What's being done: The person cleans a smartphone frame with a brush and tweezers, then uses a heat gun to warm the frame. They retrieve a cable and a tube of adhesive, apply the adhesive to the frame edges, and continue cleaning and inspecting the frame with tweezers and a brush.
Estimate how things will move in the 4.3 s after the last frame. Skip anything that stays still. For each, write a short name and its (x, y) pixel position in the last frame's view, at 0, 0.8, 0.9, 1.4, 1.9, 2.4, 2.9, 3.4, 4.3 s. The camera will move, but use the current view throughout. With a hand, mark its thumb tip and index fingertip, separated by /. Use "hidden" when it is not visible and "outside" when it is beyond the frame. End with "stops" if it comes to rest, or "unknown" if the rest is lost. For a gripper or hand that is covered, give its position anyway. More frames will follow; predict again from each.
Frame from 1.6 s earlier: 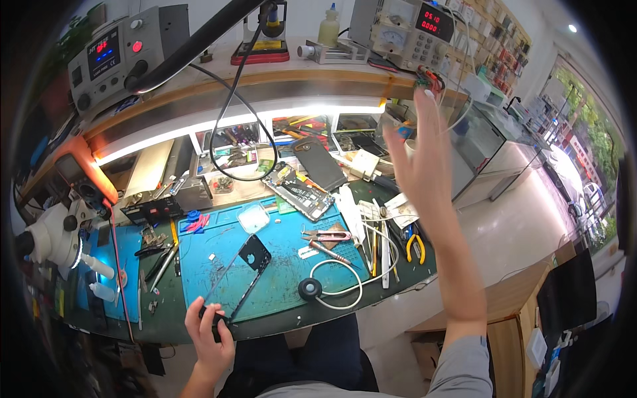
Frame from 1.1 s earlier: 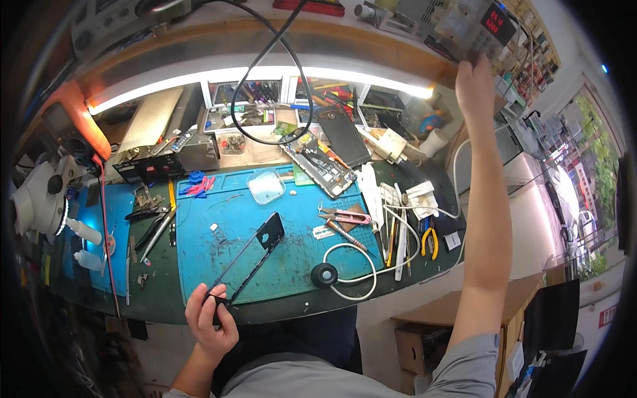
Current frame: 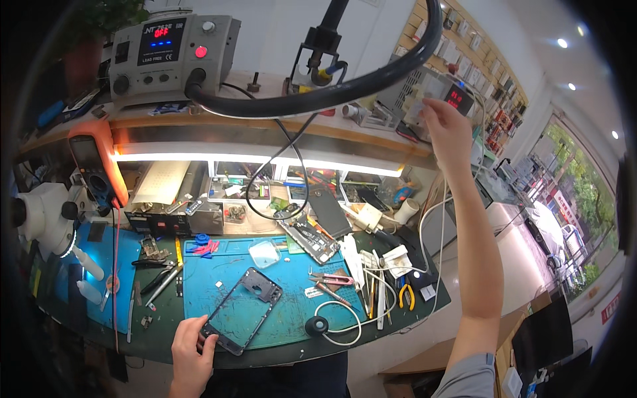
black adhesive tube with red label: hidden hidden hidden hidden hidden hidden (307, 369) (285, 394) (236, 388)
left hand: (213, 339)/(206, 320) (189, 372)/(201, 355) (186, 379)/(193, 356) (178, 384)/(178, 359) (184, 375)/(185, 357) (193, 363)/(195, 347) (298, 395)/(284, 360) outside/(276, 385) (221, 382)/(234, 370)
right hand: (426, 110)/(423, 103) (377, 198)/(381, 191) (389, 185)/(395, 175) (380, 140)/(388, 133) (389, 144)/(399, 140) (409, 154)/(407, 154) (336, 379)/(340, 366) outside/(309, 391) (303, 270)/(305, 261)

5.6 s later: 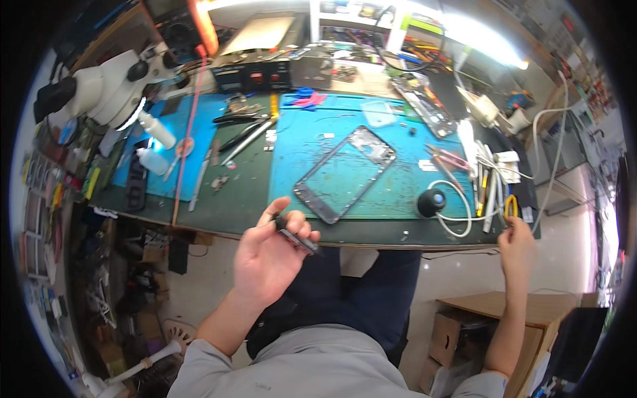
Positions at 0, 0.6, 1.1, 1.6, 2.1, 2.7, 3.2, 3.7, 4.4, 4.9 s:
black adhesive tube with red label: (297, 237) (291, 249) (325, 272) (323, 272) (273, 214) stops
metal tweezers with yellow label: hidden (424, 228) (374, 274) (362, 282) (373, 240) (356, 251) stops
left hand: (267, 220)/(284, 204) (271, 239)/(275, 227) (318, 276)/(306, 272) (322, 282)/(317, 274) (260, 215)/(264, 202) stops
right hand: (508, 233)/(509, 219) (426, 233)/(425, 223) (342, 298)/(357, 271) (335, 288)/(350, 280) (352, 238)/(359, 215) (337, 249)/(340, 232) stops

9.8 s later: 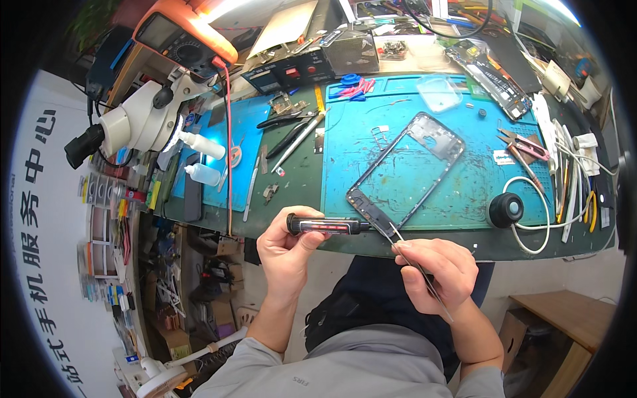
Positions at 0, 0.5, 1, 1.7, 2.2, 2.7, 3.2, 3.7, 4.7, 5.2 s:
black adhesive tube with red label: (325, 226) (347, 244) (347, 240) (321, 223) (322, 223) (322, 224) (321, 223) (321, 224) (320, 222) (323, 243)
metal tweezers with yellow label: (419, 272) (425, 266) (435, 266) (409, 270) (409, 270) (409, 270) (409, 269) (406, 271) (412, 253) (427, 258)
left hand: (321, 234)/(316, 217) (348, 250)/(338, 243) (345, 251)/(333, 250) (316, 230)/(312, 213) (313, 230)/(313, 213) (313, 232)/(314, 213) (312, 231)/(313, 213) (311, 230)/(313, 213) (288, 221)/(308, 210) (294, 236)/(320, 234)
right hand: (402, 264)/(403, 246) (408, 261)/(409, 243) (425, 261)/(423, 236) (390, 264)/(392, 248) (388, 264)/(390, 246) (388, 264)/(390, 245) (389, 263)/(390, 243) (387, 264)/(387, 244) (395, 253)/(400, 233) (405, 263)/(410, 228)

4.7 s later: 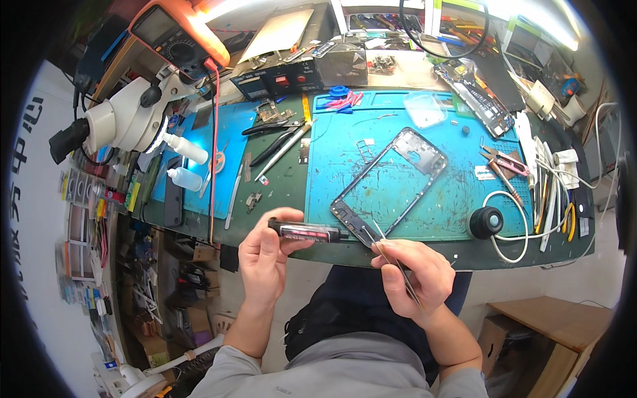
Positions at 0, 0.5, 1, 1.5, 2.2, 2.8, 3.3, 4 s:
black smartphone frame: (389, 187) (389, 187) (389, 187) (389, 187) (389, 187) (389, 187) (389, 187) (380, 197)
black adhesive tube with red label: (307, 232) (308, 254) (351, 268) (350, 265) (296, 216) (275, 187) stops
metal tweezers with yellow label: (396, 264) (411, 268) (395, 267) (390, 265) (388, 241) (449, 273) (456, 272) (439, 262)
left hand: (273, 231)/(293, 220) (280, 245)/(304, 244) (321, 264)/(346, 265) (311, 252)/(349, 255) (312, 222)/(297, 203) (289, 199)/(260, 171) (384, 240)/(343, 187) (339, 250)/(315, 210)
right hand: (379, 263)/(384, 244) (390, 273)/(394, 239) (352, 278)/(383, 224) (348, 275)/(381, 221) (358, 250)/(384, 201) (434, 261)/(442, 239) (450, 271)/(447, 244) (423, 257)/(430, 237)

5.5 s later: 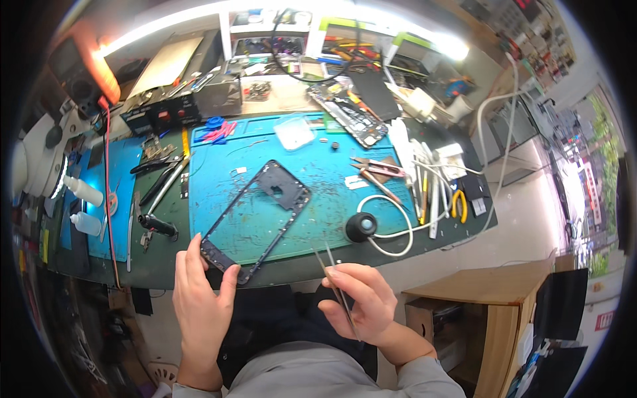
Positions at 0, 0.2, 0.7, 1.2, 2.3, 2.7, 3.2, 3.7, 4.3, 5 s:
metal tweezers with yellow label: (339, 293) (345, 306) (330, 318) (247, 290) (190, 262) (195, 266) stops
plain metal tweezers: hidden hidden hidden hidden (312, 288) (293, 282) stops
left hand: (231, 269)/(199, 237) (234, 273)/(203, 244) (316, 319)/(332, 304) (252, 268)/(255, 258) (205, 260)/(201, 241) (211, 268)/(204, 250) stops
right hand: (319, 300)/(332, 274) (326, 316)/(341, 296) (313, 328)/(339, 324) (416, 184)/(423, 184) (298, 314)/(307, 295) (277, 290)/(278, 264) stops

